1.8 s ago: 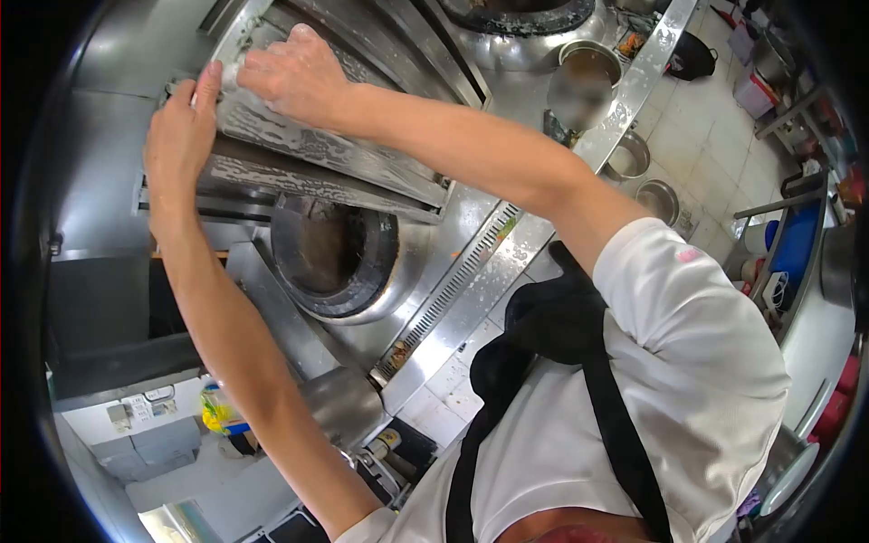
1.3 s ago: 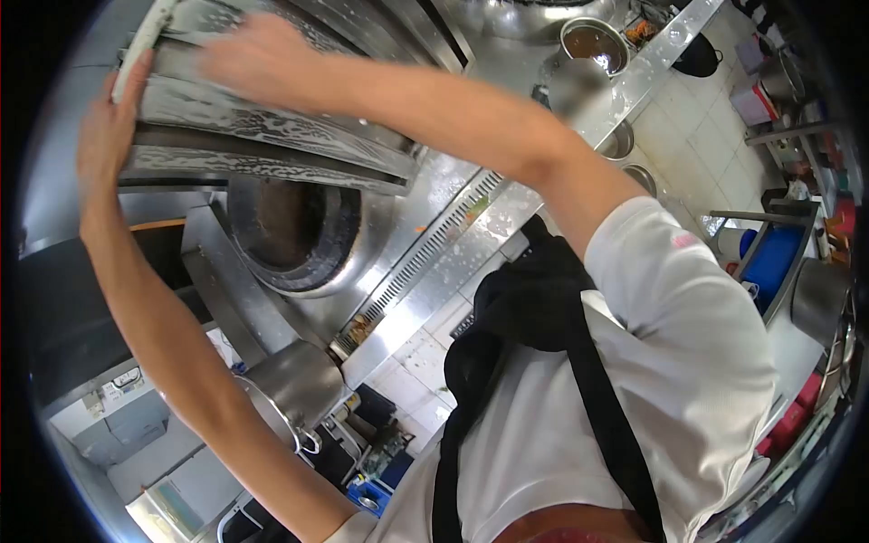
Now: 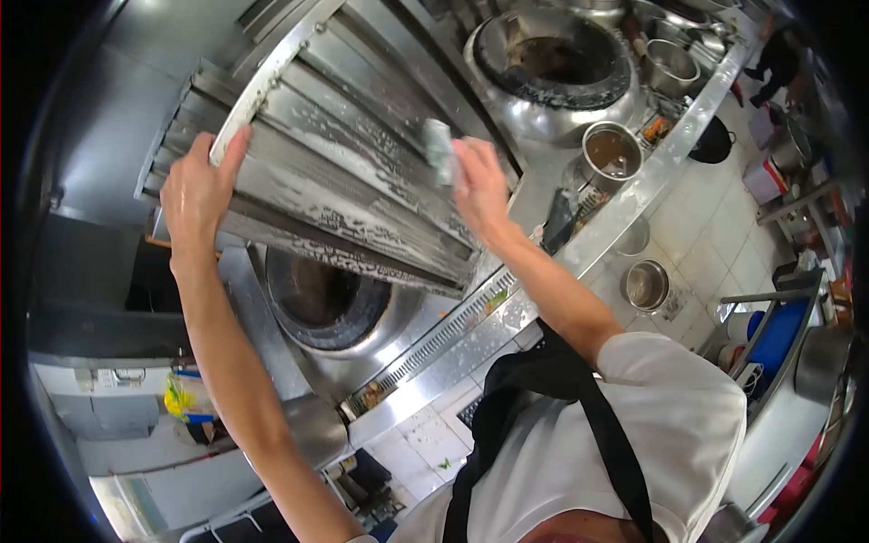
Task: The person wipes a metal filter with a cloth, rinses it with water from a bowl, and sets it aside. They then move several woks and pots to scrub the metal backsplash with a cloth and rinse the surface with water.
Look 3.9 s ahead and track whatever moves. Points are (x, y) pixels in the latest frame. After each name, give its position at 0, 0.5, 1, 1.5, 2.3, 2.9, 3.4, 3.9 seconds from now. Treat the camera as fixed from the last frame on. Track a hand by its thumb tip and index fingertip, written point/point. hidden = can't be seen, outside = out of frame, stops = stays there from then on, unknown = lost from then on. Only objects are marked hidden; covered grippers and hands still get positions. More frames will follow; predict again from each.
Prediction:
slatted metal hood filter: (360, 170) (422, 148) (420, 160) (391, 182) (370, 169) (382, 139) (399, 135) (376, 155)
soapy scouring cloth: (440, 149) (353, 61) (401, 59) (354, 91) (463, 210) (425, 46) (458, 123) (477, 172)
left hand: (246, 134)/(215, 148) (299, 48)/(276, 57) (329, 20)/(311, 22) (346, 32)/(321, 26) (311, 39)/(292, 15) outside outside/(316, 3) (301, 8)/(265, 8)
right hand: (460, 168)/(455, 144) (341, 101)/(324, 68) (349, 80)/(351, 72) (373, 117)/(359, 95) (469, 216)/(469, 215) (421, 90)/(411, 75) (467, 152)/(461, 143) (480, 191)/(476, 189)

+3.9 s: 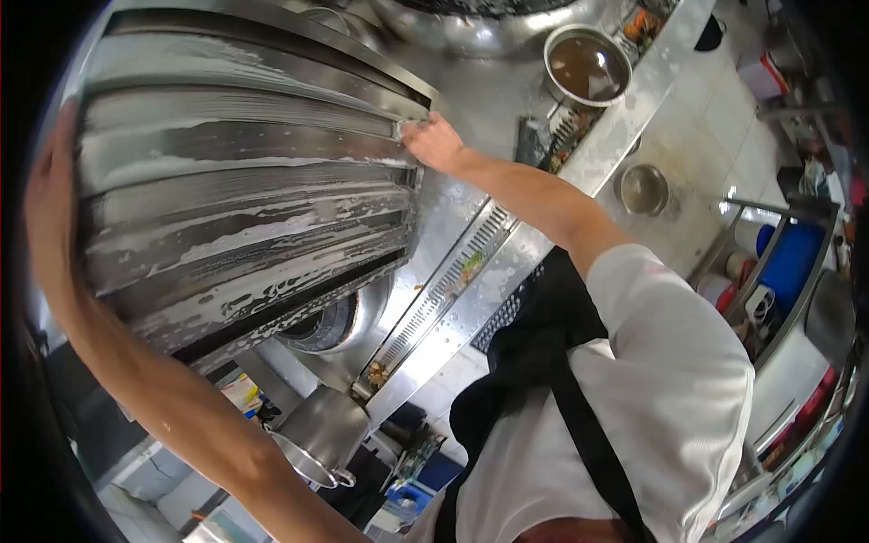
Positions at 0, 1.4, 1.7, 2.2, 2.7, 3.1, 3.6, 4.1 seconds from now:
slatted metal hood filter: (258, 183) (199, 187) (211, 222) (240, 189) (197, 197) (192, 221) (195, 252) (239, 350)
soapy scouring cloth: (405, 132) (410, 127) hidden (439, 107) (452, 102) (463, 99) (476, 95) (476, 95)
shallow steel bowl: hidden hidden hidden (271, 47) (271, 47) (275, 63) (295, 67) (239, 2)

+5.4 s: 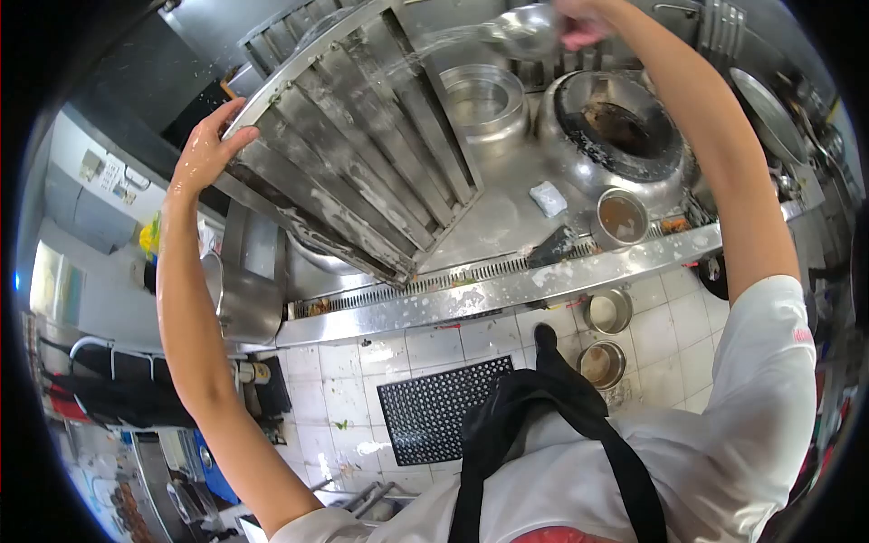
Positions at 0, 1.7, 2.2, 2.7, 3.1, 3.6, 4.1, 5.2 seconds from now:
slatted metal hood filter: (360, 149) (365, 200) (351, 150) (359, 122) (381, 101) (371, 167) (362, 173) (395, 150)
shallow steel bowl: (527, 31) (346, 119) (506, 75) (475, 107) (512, 70) (453, 27) (420, 43) (474, 96)
left hand: (256, 128)/(246, 101) (251, 189)/(228, 129) (216, 177)/(205, 166) (244, 126)/(236, 127) (341, 57)/(334, 19) (316, 87)/(316, 41) (306, 94)/(283, 66) (304, 256)/(307, 252)
right hand: (544, 30)/(551, 40) (428, 77)/(420, 74) (516, 81)/(516, 73) (494, 93)/(494, 84) (540, 42)/(537, 45) (516, 9)/(521, 18) (500, 2)/(508, 14) (514, 60)/(483, 92)

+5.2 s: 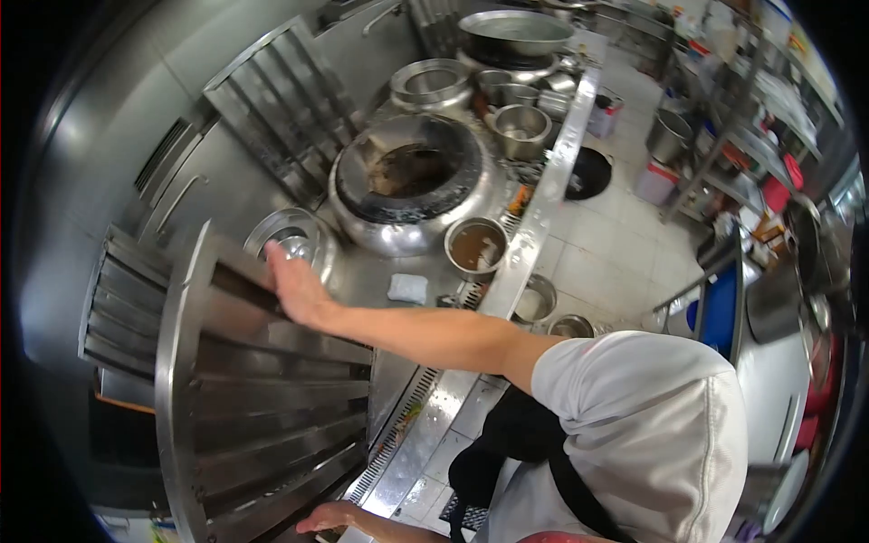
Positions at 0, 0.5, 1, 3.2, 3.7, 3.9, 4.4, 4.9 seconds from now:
slatted metal hood filter: (265, 400) (543, 264) (735, 141) hidden hidden hidden (444, 13) (444, 13)

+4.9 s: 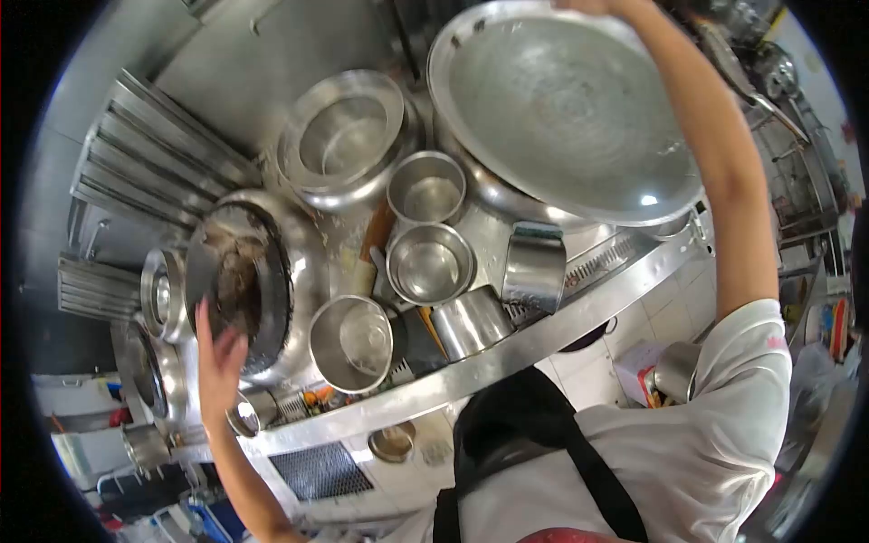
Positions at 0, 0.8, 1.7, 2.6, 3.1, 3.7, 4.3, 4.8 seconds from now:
black two-handled wok: (584, 335) (584, 335) (584, 335) (584, 335) (585, 310) (576, 325) (566, 344) (510, 403)
black two-handled wok: hidden hidden hidden hidden hidden (605, 282) (603, 299) (622, 349)
left hand: (236, 364)/(197, 327) (427, 523)/(423, 513) (416, 512)/(413, 506) (589, 386)/(583, 374) (599, 358)/(600, 340) (598, 361)/(596, 359) (580, 360)/(581, 357) (534, 441)/(531, 437)
right hand: (571, 14)/outside (621, 396)/(618, 389) (540, 464)/(542, 463) (618, 330)/(625, 324) (612, 337)/(623, 324) (621, 342)/(620, 338) (609, 322)/(606, 327) (643, 331)/(637, 326)

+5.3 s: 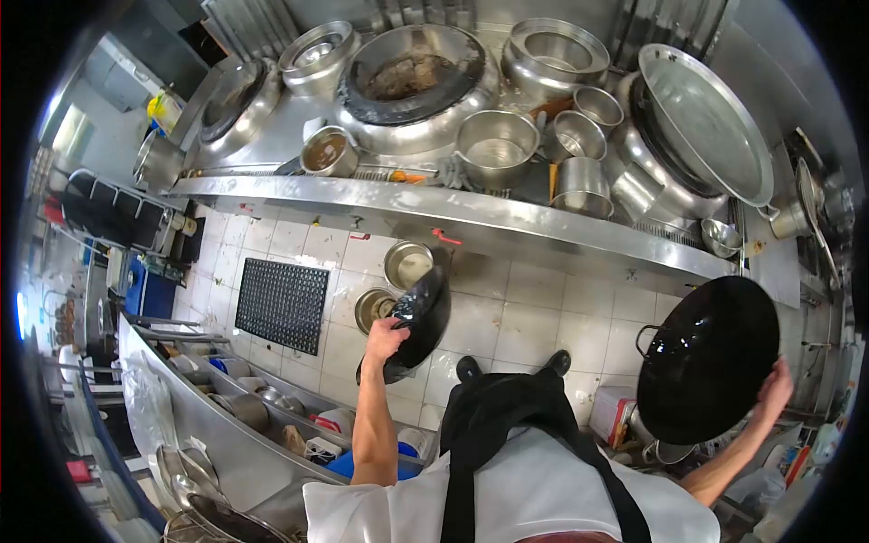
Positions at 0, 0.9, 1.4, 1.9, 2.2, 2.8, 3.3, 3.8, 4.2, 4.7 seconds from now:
black two-handled wok: (414, 326) (285, 342) (243, 337) (187, 296) (132, 217) (252, 133) (273, 123) (278, 115) stops
black two-handled wok: (709, 360) (413, 18) (229, 111) (192, 144) (192, 144) (192, 144) hidden hidden hidden hidden
small steel pot: (576, 137) (576, 137) (576, 137) (576, 137) (576, 137) (576, 137) (576, 137) (588, 87) (715, 107) (695, 95)
left hand: (406, 333)/(407, 330) (239, 343)/(244, 345) (196, 338)/(201, 339) (152, 282)/(150, 289) (95, 202)/(95, 209) (216, 180)/(209, 174) (263, 183)/(259, 160) (360, 183)/(361, 153) (334, 220)/(329, 194) (309, 215)/(304, 218)

